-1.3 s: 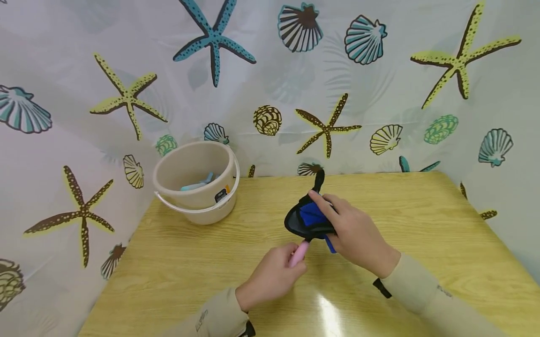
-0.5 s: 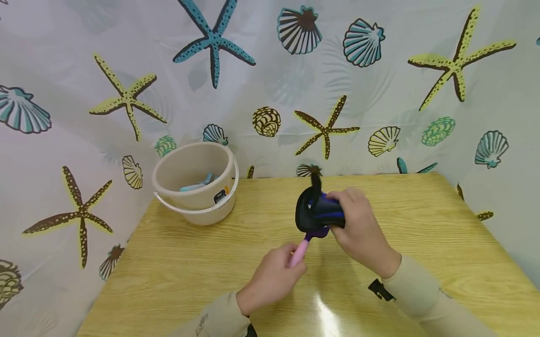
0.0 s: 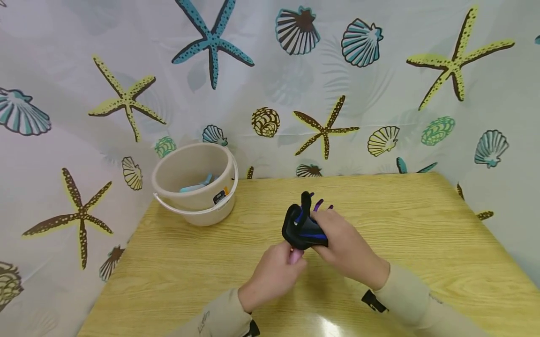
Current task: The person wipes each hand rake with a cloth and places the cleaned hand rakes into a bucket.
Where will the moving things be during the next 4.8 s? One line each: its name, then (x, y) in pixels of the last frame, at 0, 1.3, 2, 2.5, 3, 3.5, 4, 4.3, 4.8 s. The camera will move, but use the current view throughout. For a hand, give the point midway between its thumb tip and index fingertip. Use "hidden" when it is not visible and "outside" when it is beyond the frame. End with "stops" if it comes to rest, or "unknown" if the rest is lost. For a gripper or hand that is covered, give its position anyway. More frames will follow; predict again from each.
purple hand rake with pink handle: (298, 253) (299, 248) (307, 240) (297, 241) (304, 238) (309, 246) (310, 241) (302, 241) (304, 243)
blue and black cloth: (307, 229) (306, 229) (312, 204) (309, 220) (315, 208) (309, 218) (312, 202) (314, 219) (318, 218)
right hand: (308, 224) (310, 224) (320, 203) (315, 221) (325, 204) (312, 212) (324, 195) (319, 212) (326, 211)

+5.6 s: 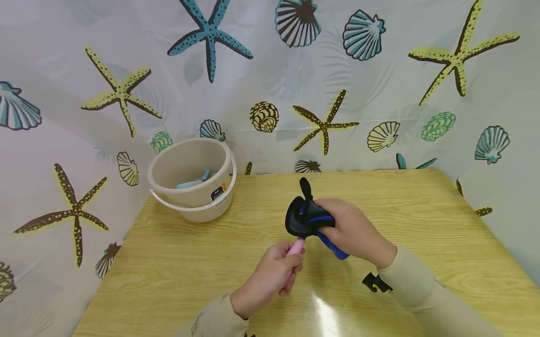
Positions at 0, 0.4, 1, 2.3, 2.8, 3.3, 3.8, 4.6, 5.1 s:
blue and black cloth: (311, 219) (312, 228) (309, 221) (314, 208) (313, 205) (307, 217) (315, 208) (317, 202) (315, 199)
right hand: (310, 216) (308, 227) (313, 213) (315, 214) (317, 221) (309, 229) (315, 219) (319, 209) (316, 207)

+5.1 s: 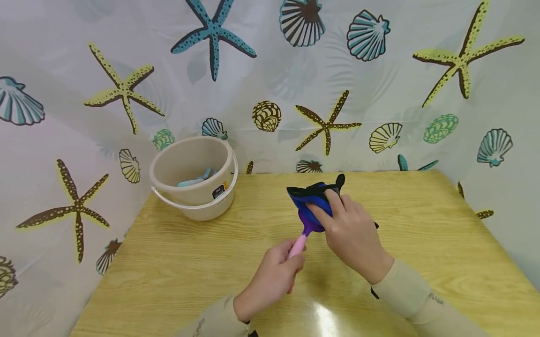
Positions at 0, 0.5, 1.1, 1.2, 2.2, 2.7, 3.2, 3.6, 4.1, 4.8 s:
purple hand rake with pink handle: (305, 234) (304, 234) (305, 236) (306, 234) (301, 245) (310, 242) (310, 239) (312, 244) (308, 237) (308, 236)
blue and black cloth: (316, 199) (322, 197) (326, 200) (327, 197) (306, 222) (317, 209) (323, 192) (315, 199) (325, 184) (309, 190)
left hand: (305, 249) (305, 248) (306, 250) (306, 248) (306, 250) (310, 255) (310, 254) (312, 258) (307, 252) (307, 253)
right hand: (318, 207) (319, 204) (329, 192) (333, 189) (311, 225) (322, 205) (325, 189) (319, 195) (328, 182) (315, 188)

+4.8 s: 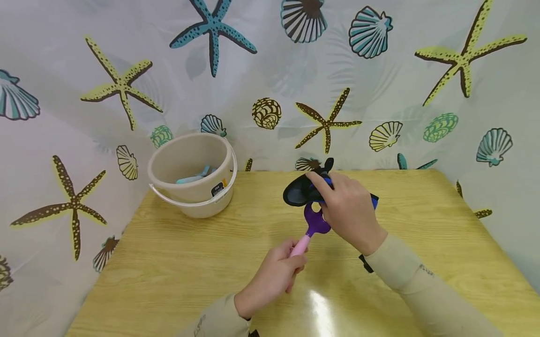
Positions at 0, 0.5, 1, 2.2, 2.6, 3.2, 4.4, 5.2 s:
purple hand rake with pink handle: (308, 235) (307, 239) (298, 250) (298, 247) (299, 239) (299, 231) (297, 231) (300, 236)
blue and black cloth: (309, 189) (302, 219) (300, 228) (309, 228) (316, 223) (343, 186) (311, 195) (313, 206)
left hand: (307, 252) (307, 254) (304, 254) (306, 251) (304, 251) (298, 242) stops
right hand: (315, 186) (300, 210) (303, 217) (310, 219) (318, 214) (345, 181) (314, 191) (315, 204)

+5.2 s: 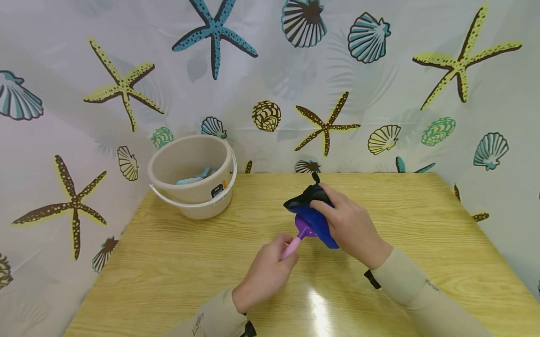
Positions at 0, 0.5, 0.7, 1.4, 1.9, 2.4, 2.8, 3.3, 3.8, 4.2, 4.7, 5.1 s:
blue and black cloth: (312, 208) (307, 206) (297, 218) (309, 194) (296, 223) (315, 197) (332, 191) (322, 205) (330, 201) (312, 217) (325, 203) (314, 213)
left hand: (297, 243) (298, 242) (297, 241) (299, 242) (297, 251) (302, 247) (298, 241) (299, 237) (298, 237) (297, 232) stops
right hand: (314, 205) (307, 211) (301, 223) (314, 201) (297, 230) (319, 200) (333, 196) (329, 208) (331, 208) (314, 225) (326, 212) (317, 221)

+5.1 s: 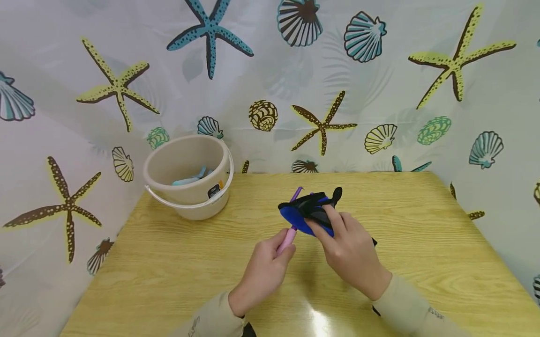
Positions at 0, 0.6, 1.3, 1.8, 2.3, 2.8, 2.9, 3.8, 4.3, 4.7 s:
purple hand rake with pink handle: (293, 230) (297, 227) (300, 239) (301, 238) (300, 235) (292, 228) (291, 228) (289, 232) (293, 240) (298, 236)
blue and black cloth: (311, 213) (333, 224) (335, 198) (337, 200) (334, 198) (323, 205) (320, 208) (306, 215) (303, 215) (311, 198)
left hand: (294, 233) (297, 233) (299, 245) (301, 244) (299, 239) (293, 234) (291, 232) (292, 234) (294, 242) (295, 246)
right hand: (314, 221) (325, 200) (332, 189) (335, 195) (335, 203) (327, 214) (321, 219) (302, 229) (299, 228) (305, 211)

